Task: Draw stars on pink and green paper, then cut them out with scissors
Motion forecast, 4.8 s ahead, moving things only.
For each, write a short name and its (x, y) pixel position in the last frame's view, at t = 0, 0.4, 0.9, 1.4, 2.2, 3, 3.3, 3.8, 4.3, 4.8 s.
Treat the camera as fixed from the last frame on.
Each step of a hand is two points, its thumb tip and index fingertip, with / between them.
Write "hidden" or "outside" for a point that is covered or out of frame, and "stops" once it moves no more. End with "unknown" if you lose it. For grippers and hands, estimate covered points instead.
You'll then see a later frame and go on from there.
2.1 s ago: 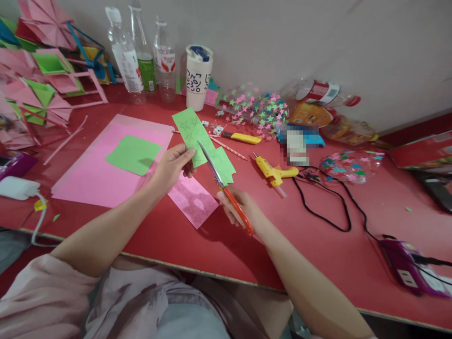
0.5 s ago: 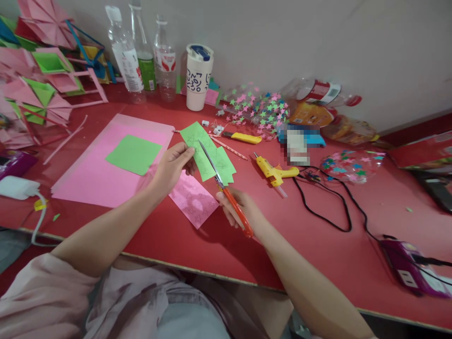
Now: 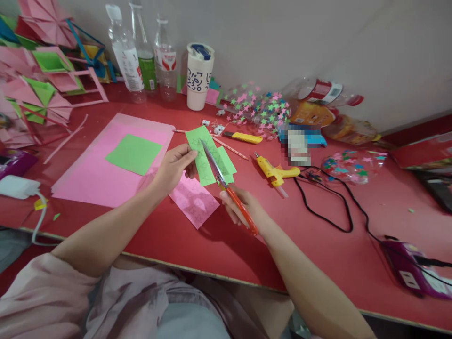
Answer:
red and yellow handled scissors: (226, 186) (224, 185) (226, 186) (225, 186) (227, 184) (253, 167) (254, 166) (253, 165) (254, 167) (249, 171)
green paper strip with drawn stars: (204, 153) (204, 153) (206, 156) (207, 157) (213, 164) (214, 169) (217, 166) (226, 167) stops
pink paper strip with drawn stars: (191, 197) (191, 197) (191, 197) (191, 197) (191, 197) (191, 197) (191, 197) (191, 197) (189, 194) (201, 182)
left hand: (199, 150)/(192, 161) (199, 150)/(193, 162) (204, 153)/(197, 164) (204, 153)/(198, 165) (212, 158)/(204, 168) (209, 162)/(207, 169) (214, 163)/(210, 165) (218, 181)/(221, 167) (190, 192)/(192, 180) (198, 164)/(195, 153)
right hand: (215, 190)/(228, 203) (214, 189)/(224, 202) (217, 187)/(224, 202) (215, 188)/(220, 204) (216, 186)/(221, 200) (242, 163)/(243, 182) (243, 162)/(244, 181) (241, 163)/(241, 180) (240, 164)/(242, 180) (231, 177)/(244, 184)

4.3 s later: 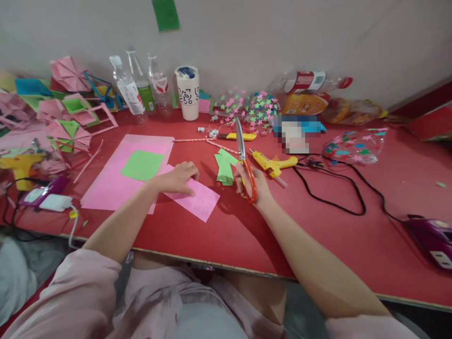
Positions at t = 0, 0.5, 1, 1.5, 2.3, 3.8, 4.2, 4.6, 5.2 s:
red and yellow handled scissors: (244, 162) (240, 166) (257, 156) (229, 175) (221, 183) stops
pink paper strip with drawn stars: (190, 194) (197, 180) (193, 163) (144, 151) (153, 159) (152, 160) (151, 160) (153, 160) (155, 162)
left hand: (192, 193)/(193, 182) (195, 167)/(191, 158) (214, 176)/(213, 191) (176, 144)/(180, 156) (184, 149)/(192, 165) (183, 146)/(194, 169) (184, 147)/(193, 170) (187, 149)/(193, 174) (190, 150)/(196, 175)
right hand: (231, 161)/(237, 176) (225, 173)/(238, 178) (232, 165)/(241, 171) (214, 185)/(230, 187) (208, 191)/(223, 198) (207, 186)/(220, 199) (206, 187)/(221, 198) (207, 184)/(219, 198) (207, 182)/(219, 197)

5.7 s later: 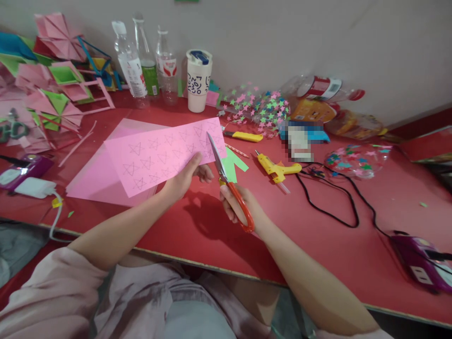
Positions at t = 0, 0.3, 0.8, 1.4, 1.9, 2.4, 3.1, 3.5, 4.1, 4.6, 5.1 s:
red and yellow handled scissors: (226, 181) (227, 179) (228, 177) (230, 170) (242, 168) (226, 182) (225, 182) (225, 181) (226, 181) (226, 178) (227, 177)
pink paper strip with drawn stars: (166, 155) (170, 158) (174, 161) (174, 158) (170, 147) (158, 145) (159, 144) (165, 147) (172, 149) (177, 153) (180, 156)
left hand: (206, 147)/(207, 179) (209, 153)/(212, 181) (212, 158)/(215, 185) (214, 161)/(212, 188) (198, 149)/(200, 170) (189, 143)/(193, 160) (191, 142)/(193, 163) (196, 147)/(197, 169) (201, 151)/(202, 175) (207, 154)/(207, 181) (212, 159)/(210, 184)
right hand: (217, 182)/(222, 198) (219, 180)/(221, 196) (217, 176)/(218, 193) (216, 174)/(222, 188) (230, 174)/(235, 187) (212, 192)/(230, 197) (212, 186)/(226, 199) (214, 183)/(226, 198) (215, 181)/(224, 197) stops

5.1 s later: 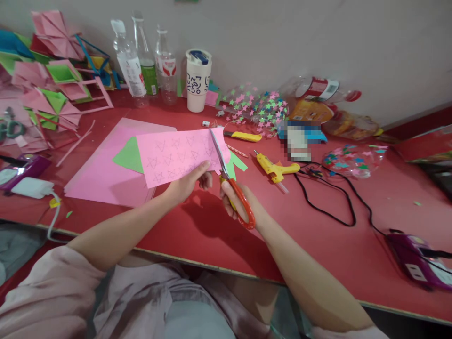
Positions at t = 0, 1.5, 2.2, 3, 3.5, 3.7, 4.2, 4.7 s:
pink paper strip with drawn stars: (180, 155) (162, 133) (167, 137) (167, 138) (168, 136) (168, 135) (171, 133) (175, 134)
left hand: (212, 158)/(210, 184) (184, 137)/(188, 153) (190, 142)/(191, 160) (190, 141)/(192, 158) (189, 142)/(191, 155) (190, 143)/(192, 156) (189, 144)/(191, 159) (192, 146)/(191, 161)
right hand: (217, 178)/(222, 195) (212, 191)/(230, 195) (216, 185)/(227, 197) (215, 181)/(226, 196) (217, 182)/(229, 197) (218, 182)/(228, 196) (221, 182)/(231, 196) (223, 185)/(234, 198)

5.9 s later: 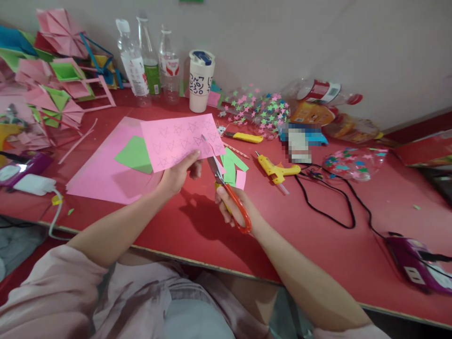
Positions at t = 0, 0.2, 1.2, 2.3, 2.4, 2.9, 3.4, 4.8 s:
red and yellow handled scissors: (222, 182) (222, 182) (224, 179) (253, 164) (243, 168) (229, 178) (229, 178) (232, 180)
pink paper strip with drawn stars: (181, 141) (185, 146) (189, 151) (207, 152) (193, 139) (179, 131) stops
left hand: (199, 148)/(197, 163) (205, 151)/(203, 166) (212, 158)/(208, 173) (214, 159)/(207, 177) (203, 148)/(199, 165) (193, 138)/(194, 153) (193, 140)/(193, 156) (190, 141)/(189, 155)
right hand: (214, 183)/(217, 201) (214, 181)/(215, 200) (216, 179)/(217, 198) (235, 171)/(242, 188) (231, 175)/(237, 187) (217, 186)/(230, 194) (219, 186)/(230, 196) (221, 184)/(235, 196)

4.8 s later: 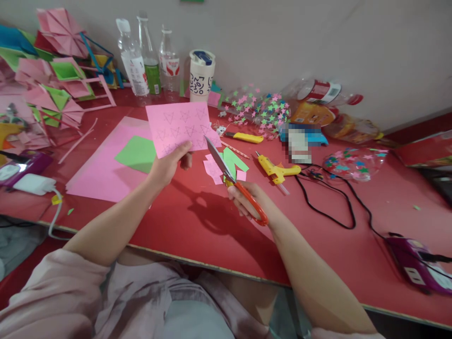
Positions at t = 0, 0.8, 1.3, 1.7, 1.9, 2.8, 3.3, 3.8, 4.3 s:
red and yellow handled scissors: (232, 180) (232, 183) (232, 183) (232, 185) (233, 184) (217, 181) (219, 182) (226, 179) (227, 178)
pink paper strip with drawn stars: (179, 128) (182, 129) (184, 131) (183, 132) (185, 133) (185, 140) (185, 141) (190, 142) (194, 144)
left hand: (190, 141)/(189, 155) (188, 146)/(177, 164) (189, 148)/(177, 166) (189, 150)/(177, 164) (192, 150)/(181, 165) (203, 148)/(202, 171) (202, 147)/(200, 172) (204, 151)/(200, 171) (207, 155)/(201, 175)
right hand: (222, 184)/(235, 196) (223, 190)/(236, 199) (222, 190)/(235, 200) (221, 195)/(237, 201) (221, 193)/(237, 200) (214, 185)/(211, 203) (214, 183)/(216, 201) (221, 182)/(225, 199) (223, 180)/(225, 198)

